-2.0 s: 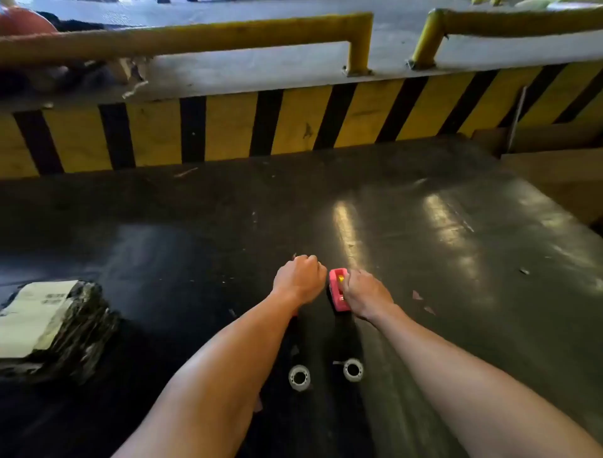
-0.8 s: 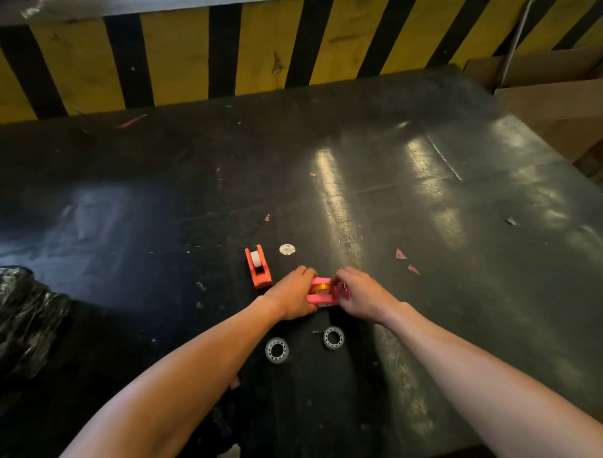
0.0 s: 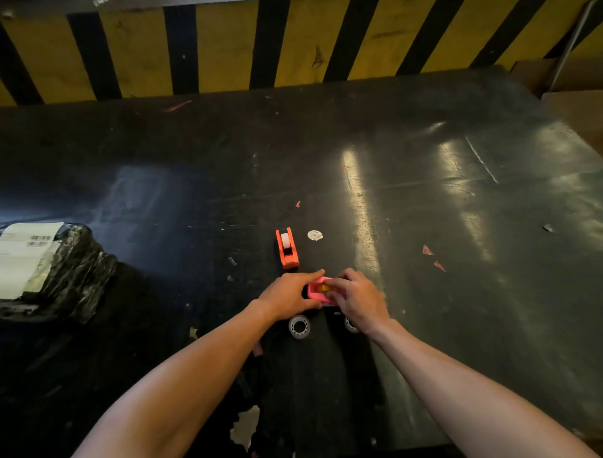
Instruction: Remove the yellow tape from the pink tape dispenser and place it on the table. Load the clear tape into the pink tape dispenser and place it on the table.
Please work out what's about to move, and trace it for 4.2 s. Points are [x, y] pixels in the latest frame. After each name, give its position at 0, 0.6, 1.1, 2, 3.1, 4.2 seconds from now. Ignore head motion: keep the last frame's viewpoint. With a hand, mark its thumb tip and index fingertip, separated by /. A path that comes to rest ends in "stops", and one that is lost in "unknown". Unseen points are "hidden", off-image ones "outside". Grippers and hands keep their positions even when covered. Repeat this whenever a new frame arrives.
pink tape dispenser: [323, 292] [324, 295] [326, 294] [332, 306] stops
yellow tape roll: [323, 287] [324, 288] [328, 282] [356, 294] hidden hidden
small clear tape spindle: hidden hidden hidden [350, 301] [316, 324] [314, 318]
left hand: [322, 303]/[322, 268] [323, 302]/[323, 274] [323, 303]/[323, 273] [350, 306]/[346, 290] [317, 330]/[315, 317] [313, 326]/[312, 312]
right hand: [330, 292]/[325, 281] [328, 291]/[326, 280] [333, 284]/[330, 282] [358, 299]/[355, 302] [358, 329]/[360, 307] [347, 317]/[347, 309]

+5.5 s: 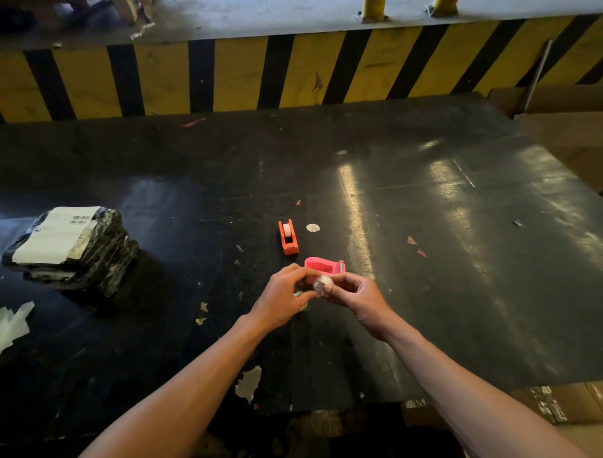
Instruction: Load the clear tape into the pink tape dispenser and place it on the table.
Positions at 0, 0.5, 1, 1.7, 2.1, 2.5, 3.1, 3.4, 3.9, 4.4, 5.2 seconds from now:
clear tape roll: [323, 286] [328, 287] [335, 286] [323, 262] stops
left hand: [317, 293]/[320, 274] [319, 295]/[323, 279] [329, 295]/[331, 278] [317, 279]/[322, 256] [314, 281]/[319, 254] [314, 280]/[318, 253] [315, 280]/[318, 254] [314, 281]/[317, 253] [315, 281]/[318, 253] [315, 281]/[318, 253] [305, 276]/[302, 249]
right hand: [324, 287]/[321, 280] [328, 295]/[328, 280] [339, 291]/[338, 278] [329, 265]/[326, 260] [329, 270]/[325, 264] [325, 269]/[323, 266] [341, 261]/[333, 258] [355, 261]/[348, 259] [355, 273]/[353, 268] [349, 274]/[346, 273] [336, 282]/[338, 265]

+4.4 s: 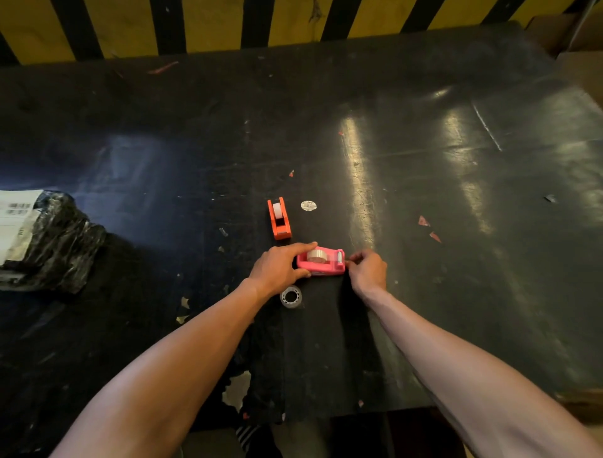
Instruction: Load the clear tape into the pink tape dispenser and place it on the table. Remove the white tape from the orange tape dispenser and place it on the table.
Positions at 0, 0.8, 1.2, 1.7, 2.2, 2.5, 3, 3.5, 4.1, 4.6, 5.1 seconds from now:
pink tape dispenser: [321, 262] [320, 259] [326, 232] [330, 200] [332, 197] [332, 201] stops
orange tape dispenser: [279, 218] [279, 218] [279, 218] [279, 218] [279, 218] [279, 218] [275, 220] [280, 267] [317, 294] [315, 305] [333, 303]
orange dispenser side cover: hidden hidden hidden hidden hidden hidden hidden [269, 267] [242, 309] [235, 315] [235, 315]
clear tape roll: [318, 256] [318, 255] [327, 226] [329, 197] [331, 197] stops
white tape roll: [278, 211] [278, 211] [278, 211] [278, 211] [278, 211] [278, 211] [273, 213] [278, 257] [313, 282] [300, 299] [286, 348]
left hand: [310, 274]/[314, 241] [299, 268]/[295, 236] [262, 280]/[247, 255] [260, 282]/[246, 257] [260, 282]/[246, 256] [260, 281]/[247, 256] [269, 232]/[265, 216] [271, 265]/[271, 259] [253, 315]/[243, 303] [303, 299]/[302, 280] [293, 351]/[294, 319]
right hand: [350, 263]/[346, 262] [334, 275]/[337, 253] [328, 250]/[337, 221] [321, 216]/[331, 185] [323, 213]/[332, 183] [321, 218]/[332, 188] [277, 222]/[282, 215] [281, 266]/[287, 259] [319, 290]/[321, 280] [315, 306]/[315, 289] [334, 302]/[337, 290]

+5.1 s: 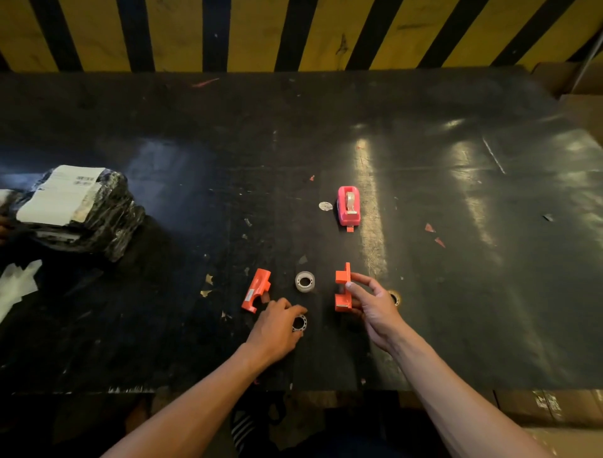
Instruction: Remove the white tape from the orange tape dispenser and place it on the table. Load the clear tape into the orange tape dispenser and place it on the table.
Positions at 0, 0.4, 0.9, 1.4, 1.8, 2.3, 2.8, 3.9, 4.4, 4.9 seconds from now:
orange tape dispenser: [344, 288] [354, 287] [354, 292] [335, 283] [337, 286] [331, 298] [334, 296] [328, 297] [326, 295] [322, 298]
orange dispenser side cover: [255, 290] [255, 290] [255, 290] [255, 290] [255, 290] [255, 290] [261, 285] [313, 295] [316, 294] hidden
clear tape roll: [304, 281] [308, 279] [312, 282] [318, 271] [327, 274] [328, 283] [333, 281] [328, 282] [327, 280] [321, 288]
left hand: [304, 328]/[306, 301] [313, 279]/[316, 254] [307, 278]/[309, 272] [323, 280]/[319, 274] [329, 281]/[322, 269] [320, 285]/[319, 266] [269, 298]/[254, 273] [317, 294]/[311, 269] [317, 297]/[313, 270] [318, 310]/[313, 272]
right hand: [345, 285]/[348, 276] [355, 284]/[357, 275] [355, 287]/[357, 279] [334, 281]/[338, 272] [339, 282]/[338, 274] [336, 292]/[331, 284] [339, 292]/[335, 282] [333, 291]/[328, 284] [334, 288]/[327, 281] [331, 296]/[321, 287]

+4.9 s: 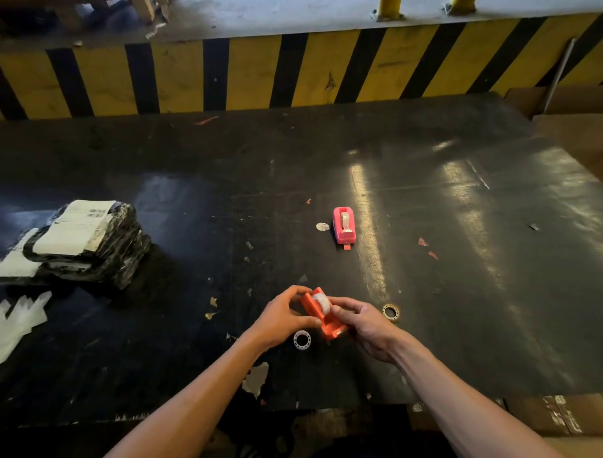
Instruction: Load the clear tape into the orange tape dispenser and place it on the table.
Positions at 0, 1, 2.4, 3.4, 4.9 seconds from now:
orange tape dispenser: [323, 314] [314, 294] [311, 295] [312, 294] [312, 222]
clear tape roll: [321, 303] [306, 291] [303, 292] [303, 292] [311, 214]
left hand: [320, 324]/[313, 288] [307, 300]/[304, 280] [300, 300]/[298, 282] [300, 300]/[299, 281] [274, 298]/[264, 275]
right hand: [331, 309]/[322, 302] [313, 286]/[312, 284] [337, 281]/[339, 286] [332, 296]/[330, 280] [305, 232]/[318, 214]

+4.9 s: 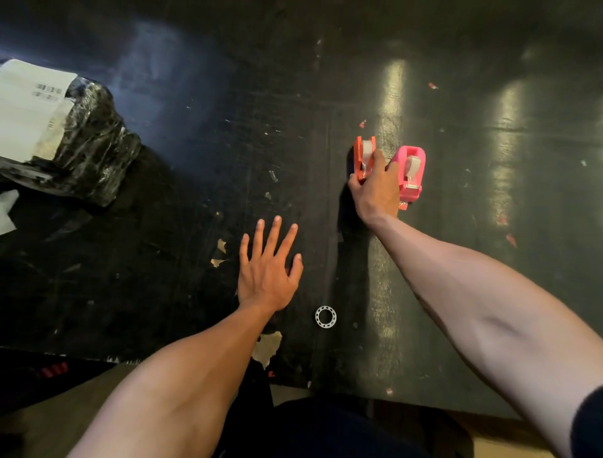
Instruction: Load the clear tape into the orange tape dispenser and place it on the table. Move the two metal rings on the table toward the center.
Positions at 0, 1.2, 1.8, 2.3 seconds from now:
yellow tape roll: hidden hidden [377, 258] [326, 161]
clear tape roll: [367, 149] [371, 161] stops
white tape roll: [325, 316] [325, 316] [302, 238] [280, 164]
left hand: [297, 255]/[289, 223] [312, 283]/[313, 254] [303, 249]/[303, 222] [283, 171]/[278, 145]
right hand: [352, 174]/[376, 151] [395, 276]/[418, 251] [361, 267]/[362, 245] [313, 169]/[313, 149]

